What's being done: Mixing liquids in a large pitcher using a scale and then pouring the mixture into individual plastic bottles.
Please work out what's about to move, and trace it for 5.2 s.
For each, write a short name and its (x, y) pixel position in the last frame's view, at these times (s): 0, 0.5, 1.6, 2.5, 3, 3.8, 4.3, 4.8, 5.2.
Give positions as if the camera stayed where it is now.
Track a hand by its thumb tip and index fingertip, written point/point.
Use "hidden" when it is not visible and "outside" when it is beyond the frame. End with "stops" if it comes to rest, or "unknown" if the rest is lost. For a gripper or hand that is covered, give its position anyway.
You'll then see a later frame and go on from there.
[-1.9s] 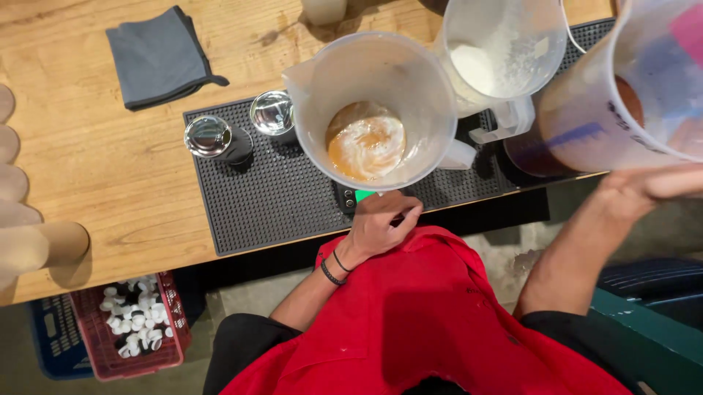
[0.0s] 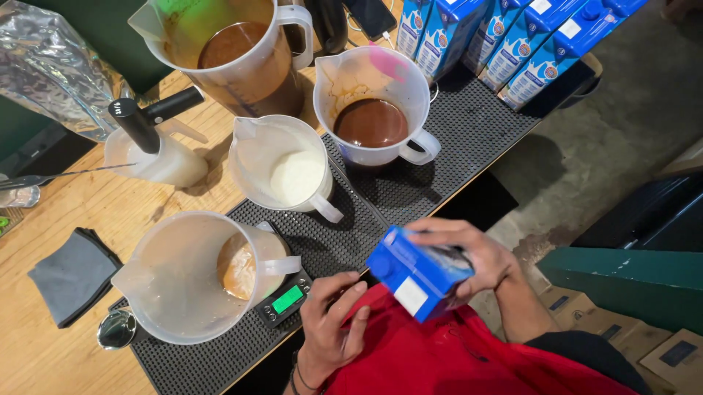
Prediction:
blue Frisian Flag milk carton: (423, 272) (358, 343) (304, 374) (332, 289) (313, 270) (305, 215) (260, 221) (248, 232) (260, 227)
small blue screw cap: (380, 266) (310, 343) (256, 366) (224, 349) (216, 346) hidden hidden hidden hidden
left hand: (363, 306)/(366, 285) (316, 354)/(310, 331) (259, 393)/(258, 362) (230, 352)/(220, 340) (224, 337)/(212, 332) (178, 334)/(160, 337) (174, 344)/(159, 345) (185, 345)/(166, 346) (178, 348)/(165, 348)
right hand: (462, 293)/(414, 239) (381, 366)/(334, 314) outside/(288, 348) (346, 336)/(331, 270) (342, 305)/(287, 240) (319, 249)/(264, 189) (301, 254)/(232, 221) (295, 267)/(221, 230) (302, 251)/(232, 227)

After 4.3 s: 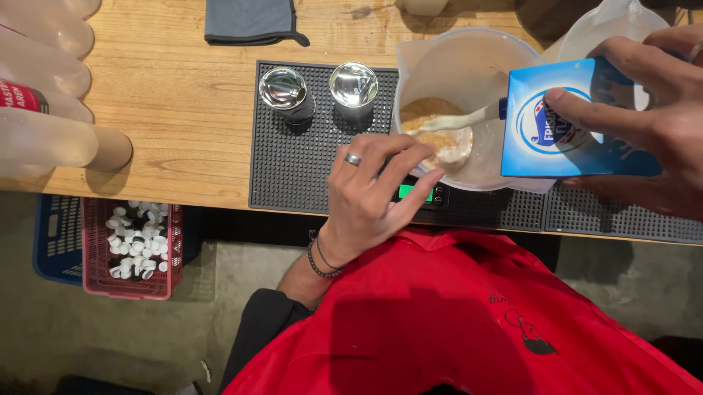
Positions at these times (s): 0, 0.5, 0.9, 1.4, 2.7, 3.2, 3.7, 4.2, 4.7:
blue Frisian Flag milk carton: (582, 121) (552, 119) (550, 124) (564, 129) (555, 109) (555, 111) (559, 102) (572, 113) (564, 110)
small blue screw cap: hidden hidden hidden (363, 184) (364, 174) (367, 173) (364, 167) stops
left hand: (437, 163)/(427, 152) (442, 172)/(431, 159) (411, 166)/(400, 156) (373, 184)/(363, 166) (372, 178)/(363, 169) (374, 178)/(367, 168) (372, 174)/(365, 161) (370, 169)/(364, 157) (369, 169)/(363, 156)
right hand: (573, 184)/(553, 95) (549, 189)/(526, 93) (554, 179)/(525, 100) (571, 168)/(538, 98) (562, 157)/(528, 80) (551, 162)/(529, 84) (577, 144)/(544, 72) (594, 135)/(555, 77) (575, 154)/(543, 82)

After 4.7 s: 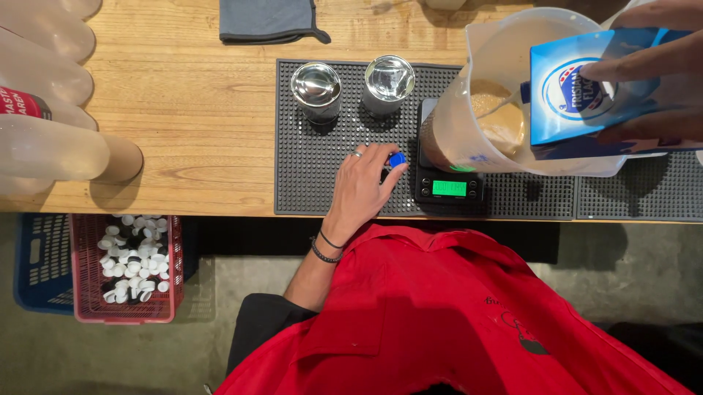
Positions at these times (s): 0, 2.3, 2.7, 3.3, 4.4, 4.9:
blue Frisian Flag milk carton: (610, 94) hidden (632, 178) (628, 278) outside hidden
small blue screw cap: (397, 159) (424, 130) (556, 143) (616, 236) hidden hidden
left hand: (405, 166)/(397, 152) (433, 141)/(428, 116) (543, 154)/(562, 124) (575, 262)/(626, 255) (610, 382)/(607, 374) (653, 286)/(648, 283)

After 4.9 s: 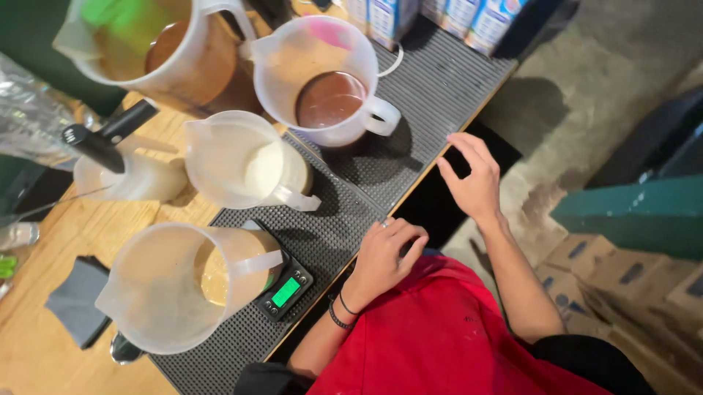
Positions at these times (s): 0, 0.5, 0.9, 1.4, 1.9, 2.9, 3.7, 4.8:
blue Frisian Flag milk carton: (391, 20) (391, 20) (423, 13) (417, 208) (306, 372) outside outside hidden
small blue screw cap: hidden hidden outside (395, 188) (248, 386) outside outside (227, 332)
left hand: (427, 241)/(427, 239) (382, 230)/(381, 236) (382, 236)/(380, 241) (403, 289)/(368, 228) outside/(272, 349) (218, 379)/outside outside (247, 320)/(239, 314)
right hand: (439, 157)/(449, 136) outside (397, 26)/(442, 3) (425, 249)/(442, 187) (353, 332)/(328, 289) (307, 394)/(263, 369) outside/(281, 366) unknown

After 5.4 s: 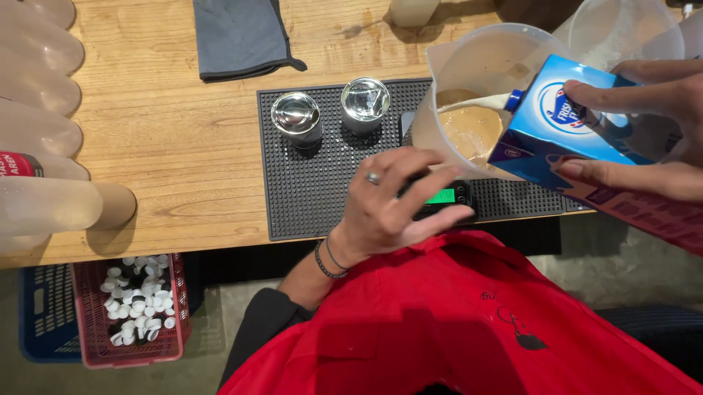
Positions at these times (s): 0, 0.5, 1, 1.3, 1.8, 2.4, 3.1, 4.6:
blue Frisian Flag milk carton: (593, 137) (611, 148) (601, 80) (592, 99) (570, 101) (578, 105) (570, 102) (563, 95)
left hand: (470, 200)/(454, 168) (547, 148)/(573, 123) (546, 132)/(537, 71) (532, 166)/(511, 99) (383, 189)/(373, 173) (385, 186)/(379, 174) (393, 186)/(389, 174) (390, 187)/(387, 174)
right hand: (568, 170)/(571, 83) (607, 142)/(557, 66) (627, 136)/(665, 71) (648, 115)/(670, 71) (657, 117)/(656, 70) (671, 128)/(654, 71) (647, 121)/(658, 80) (647, 99)/(646, 50)

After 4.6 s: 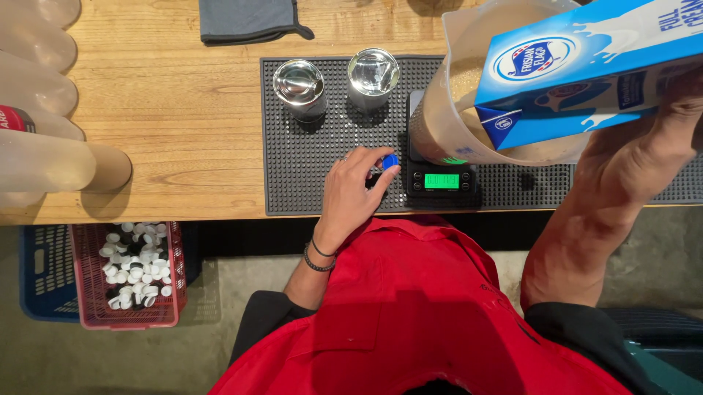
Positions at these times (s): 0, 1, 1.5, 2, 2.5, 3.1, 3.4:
right hand: (689, 83)/(695, 27) (696, 90)/(701, 35) outside/(702, 33) (688, 89)/(681, 33) (701, 91)/(688, 33) (694, 75)/(680, 31) outside/(690, 24)

